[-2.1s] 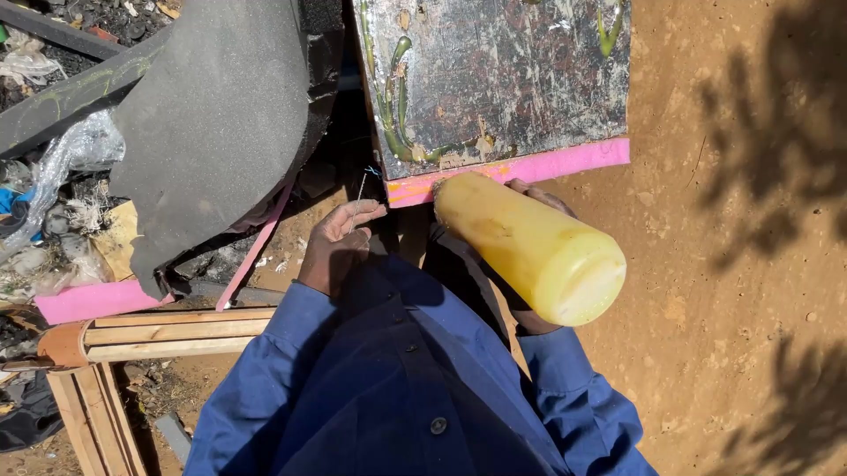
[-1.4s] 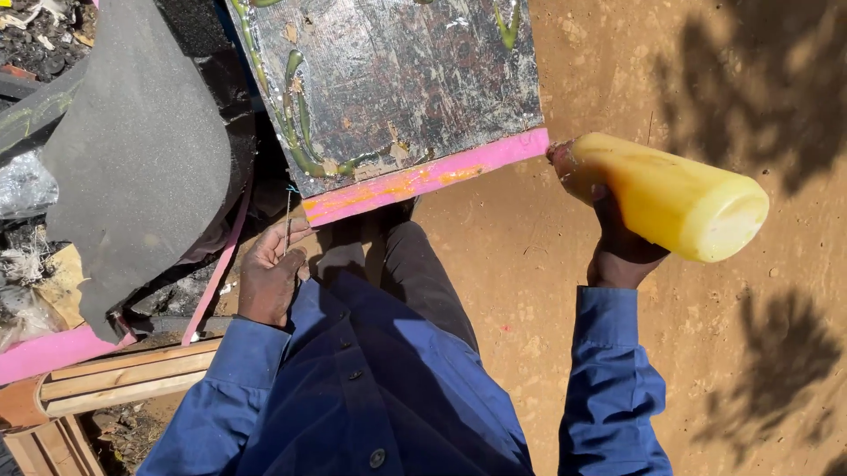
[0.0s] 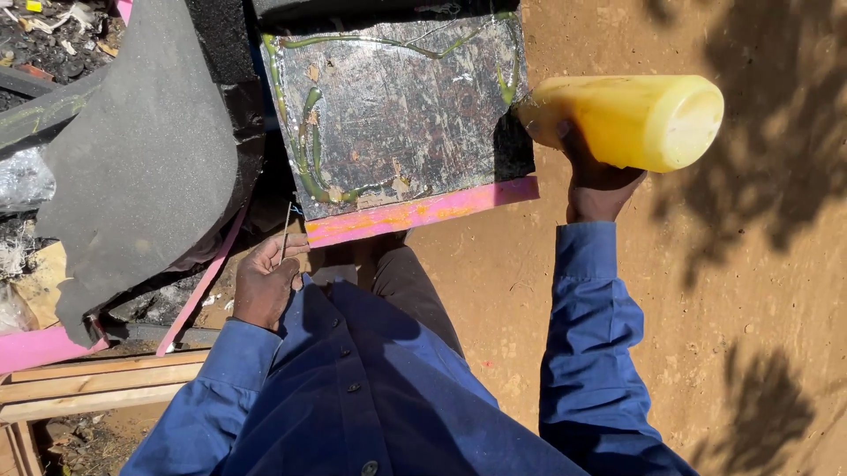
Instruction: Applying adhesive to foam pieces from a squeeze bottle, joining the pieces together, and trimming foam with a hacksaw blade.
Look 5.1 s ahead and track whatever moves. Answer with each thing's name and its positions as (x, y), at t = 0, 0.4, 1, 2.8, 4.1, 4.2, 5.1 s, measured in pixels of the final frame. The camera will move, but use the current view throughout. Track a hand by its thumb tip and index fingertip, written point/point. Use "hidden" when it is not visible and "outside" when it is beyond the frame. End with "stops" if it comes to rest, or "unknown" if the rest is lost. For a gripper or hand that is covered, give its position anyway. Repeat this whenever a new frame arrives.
yellow glue squeeze bottle: (622, 122) (569, 110) (590, 110) outside outside stops
hacksaw blade: (286, 234) (283, 234) (266, 231) (264, 269) outside outside (509, 357)
grey foam sheet: (148, 159) (148, 159) (148, 159) (148, 159) (148, 159) (148, 159) (238, 136)
left hand: (293, 265)/(305, 239) (295, 267)/(305, 238) (283, 264)/(292, 235) (287, 280)/(283, 256) (96, 265)/(95, 172) (63, 271)/(88, 183) (207, 359)/(110, 300)
right hand: (558, 126)/(621, 106) (513, 134)/(568, 93) (541, 125)/(599, 94) outside (282, 76)/(302, 45) outside (367, 362)/(415, 254)

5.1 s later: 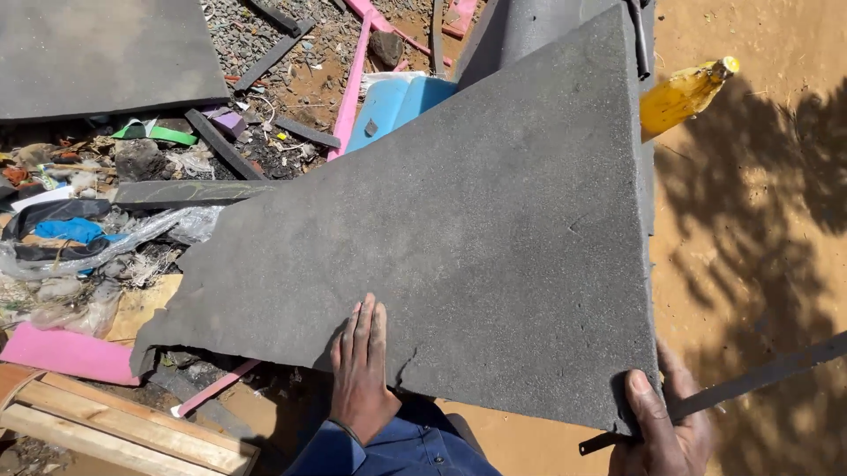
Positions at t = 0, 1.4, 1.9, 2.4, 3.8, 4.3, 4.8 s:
hacksaw blade: (735, 387) hidden outside (672, 475) hidden hidden hidden
grey foam sheet: (463, 251) (556, 392) (717, 361) (598, 256) (501, 356) (481, 341) (476, 337)
left hand: (380, 390)/(385, 311) (537, 256)/(515, 198) (696, 327)/(620, 285) outside/(615, 338) (439, 336)/(409, 370) (458, 319)/(405, 348) (458, 306)/(452, 263)

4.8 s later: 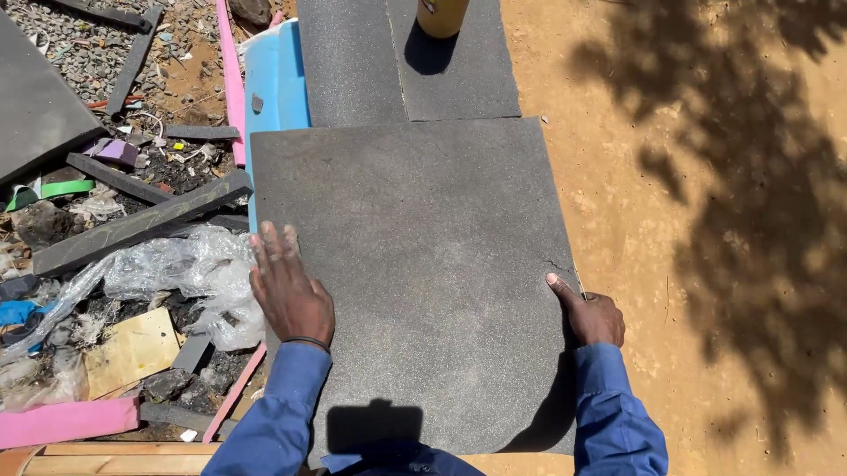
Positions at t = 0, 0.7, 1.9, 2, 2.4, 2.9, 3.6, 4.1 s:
hacksaw blade: hidden (540, 193) (500, 175) (501, 179) (501, 177) (502, 180) (503, 173) (508, 282)
grey foam sheet: (417, 284) (417, 280) (430, 254) stops
left hand: (307, 277)/(277, 234) (439, 195)/(378, 142) (445, 194)/(387, 143) (446, 194)/(386, 141) (442, 188)/(385, 131) (455, 249)/(393, 197) stops
right hand: (545, 281)/(568, 314) (515, 206)/(561, 205) (488, 193)/(517, 184) (491, 194)/(518, 184) (495, 197)/(522, 187) (492, 191)/(517, 181) (493, 192)/(519, 184) (528, 331)/(527, 314)

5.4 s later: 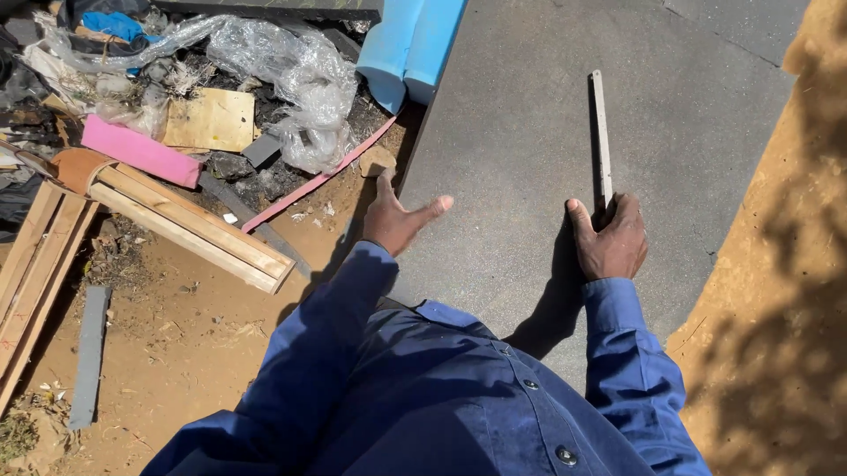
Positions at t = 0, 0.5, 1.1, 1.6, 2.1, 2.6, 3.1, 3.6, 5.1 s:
hacksaw blade: (602, 148) (611, 144) (605, 135) (473, 202) (471, 193) (426, 165) (529, 225) (569, 247) (597, 252)
grey foam offcut: hidden hidden hidden hidden hidden hidden (474, 272) (493, 281) (490, 277)
left hand: (450, 204)/(387, 172) (399, 118)/(440, 143) (435, 185)/(428, 193) (430, 191)/(414, 194) (433, 185)/(414, 179) (427, 183)/(414, 178) (427, 180)/(411, 180) (427, 177)/(409, 181) (445, 203)/(399, 174)
right hand: (569, 203)/(609, 206) (573, 200)/(613, 209) (588, 214)/(608, 196) (548, 246)/(548, 224) (543, 241)/(534, 214) (492, 206)/(493, 195) (569, 257)/(577, 247) (607, 276)/(614, 270) (619, 274)/(624, 270)

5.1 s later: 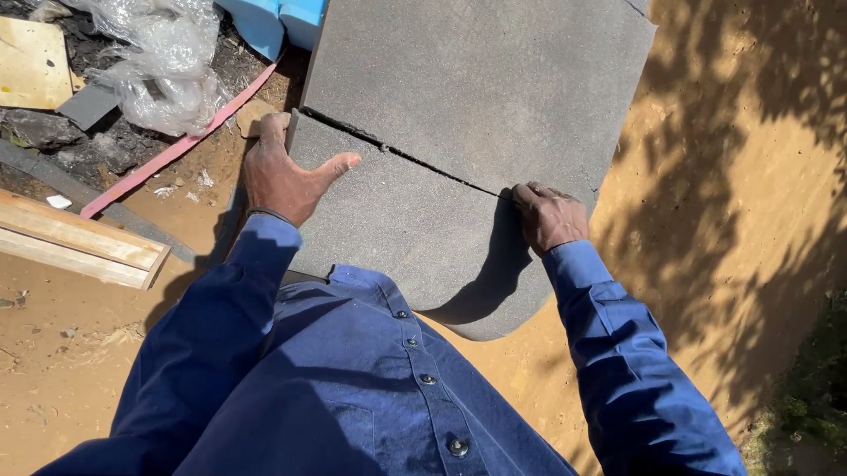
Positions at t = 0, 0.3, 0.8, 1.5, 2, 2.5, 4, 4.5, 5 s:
hacksaw blade: (503, 196) (595, 240) (605, 241) (712, 284) (703, 146) (552, 80) outside (510, 9) (501, 15)
grey foam sheet: (476, 79) (476, 79) (476, 79) (476, 79) (476, 79) (496, 62) (488, 57) stops
grey foam offcut: (410, 231) (423, 230) (414, 238) (334, 189) hidden hidden outside stops
left hand: (352, 155)/(290, 123) (354, 160)/(285, 124) (346, 171)/(284, 127) (151, 230)/(64, 177) unknown
right hand: (523, 214)/(527, 210) (611, 241)/(620, 256) (627, 248)/(630, 259) (697, 292)/(690, 290) (667, 221)/(683, 212) (510, 182)/(532, 182) outside/(574, 6) (522, 76)/(537, 105) (521, 72)/(532, 104)

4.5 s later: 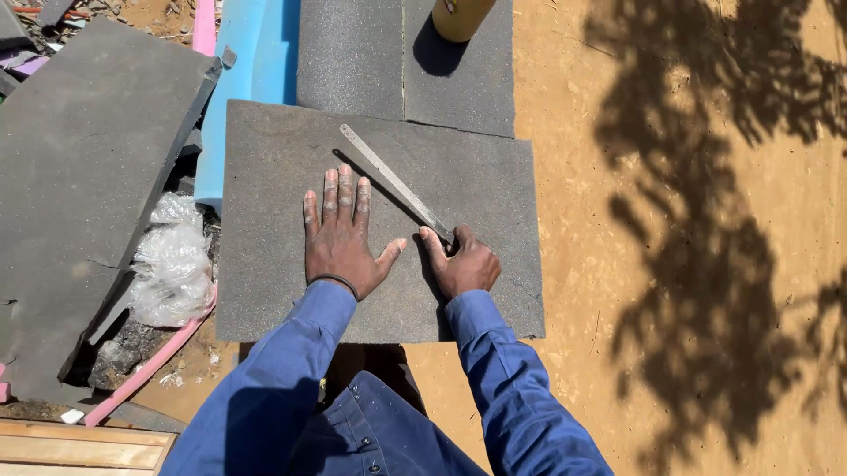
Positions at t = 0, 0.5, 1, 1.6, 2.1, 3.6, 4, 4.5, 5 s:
hacksaw blade: (397, 182) (394, 186) (380, 248) (361, 224) (361, 235) (456, 156) (387, 101) (298, 71) (332, 91)
left hand: (406, 238)/(364, 182) (408, 238)/(364, 183) (402, 353)/(399, 266) (373, 298)/(404, 254) (411, 341)/(400, 258) (354, 222)/(290, 178) (283, 141)/(206, 123) (256, 130)/(280, 150) (276, 132)/(277, 157)
right hand: (423, 233)/(454, 245) (424, 227)/(449, 245) (401, 346)/(446, 269) (410, 312)/(425, 246) (406, 337)/(432, 246) (495, 223)/(499, 211) (452, 148)/(443, 126) (312, 38)/(312, 55) (336, 66)/(338, 78)

